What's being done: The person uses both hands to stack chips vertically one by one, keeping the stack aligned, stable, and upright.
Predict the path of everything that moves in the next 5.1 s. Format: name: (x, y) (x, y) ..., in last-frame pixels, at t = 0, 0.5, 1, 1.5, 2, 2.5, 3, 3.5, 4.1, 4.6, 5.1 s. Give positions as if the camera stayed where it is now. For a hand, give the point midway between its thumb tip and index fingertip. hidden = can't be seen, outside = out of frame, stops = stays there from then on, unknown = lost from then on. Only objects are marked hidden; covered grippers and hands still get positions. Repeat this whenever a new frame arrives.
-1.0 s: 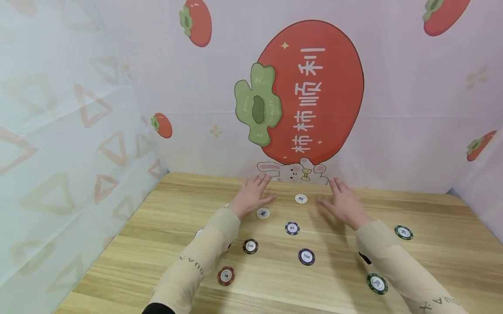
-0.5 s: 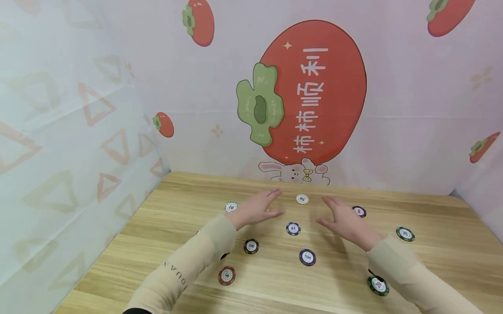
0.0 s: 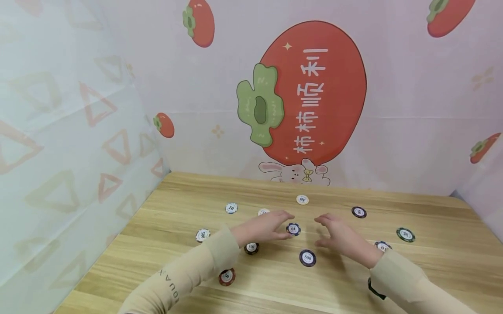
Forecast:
purple 500 poker chip: (307, 258) (307, 258) (308, 258) (307, 258) (305, 265) (300, 276) (294, 286) stops
left hand: (290, 227) (296, 247) (301, 256) (303, 262) (299, 270) (294, 281) (288, 291) (278, 290) (251, 283) (229, 278) (225, 279)
right hand: (313, 232) (309, 247) (308, 259) (306, 262) (304, 269) (300, 281) (295, 290) (291, 295) stops

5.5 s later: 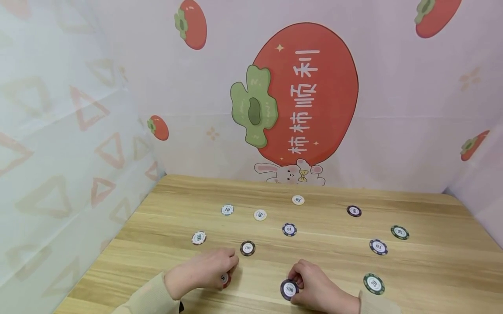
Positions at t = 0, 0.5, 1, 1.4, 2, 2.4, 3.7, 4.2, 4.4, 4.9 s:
red 5 poker chip: (224, 279) (224, 283) (233, 289) (245, 287) (261, 289) (269, 285) (289, 288) stops
left hand: (220, 280) (222, 285) (233, 293) (244, 285) (258, 284) (266, 280) (280, 285) (281, 286) (281, 286) (276, 270)

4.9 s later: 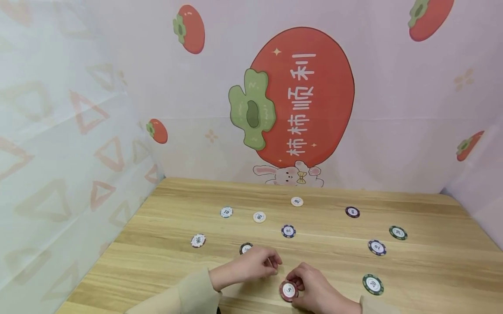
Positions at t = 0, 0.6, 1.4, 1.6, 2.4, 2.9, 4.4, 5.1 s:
black 100 poker chip: (246, 249) (247, 249) (248, 250) (248, 250) (248, 253) (259, 267) (285, 289) (288, 291)
left hand: (275, 272) (258, 255) (245, 254) (245, 254) (247, 251) (257, 263) (279, 284) (281, 287)

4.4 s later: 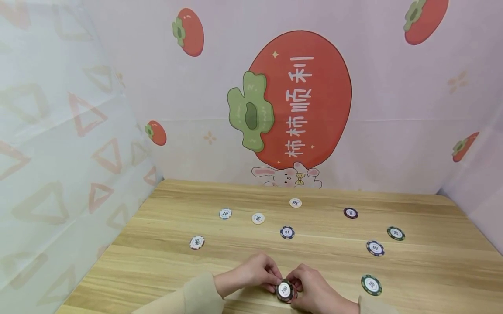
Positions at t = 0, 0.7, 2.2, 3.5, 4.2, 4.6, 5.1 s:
white 500 poker chip: (197, 242) (197, 242) hidden (198, 240) (198, 241) (199, 244) (207, 248)
left hand: (278, 286) (280, 288) (239, 246) (191, 243) (192, 242) (194, 240) (203, 245)

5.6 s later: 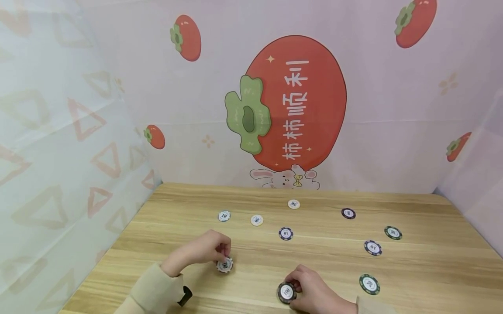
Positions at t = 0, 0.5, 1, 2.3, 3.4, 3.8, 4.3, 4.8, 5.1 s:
white 500 poker chip: (225, 264) (240, 270) (254, 272) (279, 287) (287, 291) stops
left hand: (221, 260) (236, 266) (249, 268) (273, 284) (279, 289) (274, 281) (258, 257) (241, 237) (233, 227)

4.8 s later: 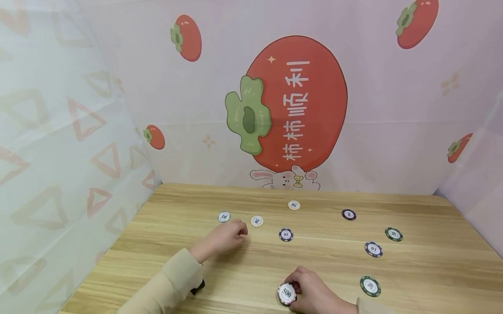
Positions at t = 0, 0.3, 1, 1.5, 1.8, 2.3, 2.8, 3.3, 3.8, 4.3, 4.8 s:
white and blue 10 poker chip: (224, 217) (224, 217) (224, 217) (226, 218) (226, 219) (228, 226) (240, 235) (253, 247) (267, 266) (276, 280) (284, 288)
left hand: (241, 238) (233, 228) (226, 219) (222, 220) (222, 219) (227, 225) (238, 235) (252, 248) (267, 266) (274, 277) (278, 284)

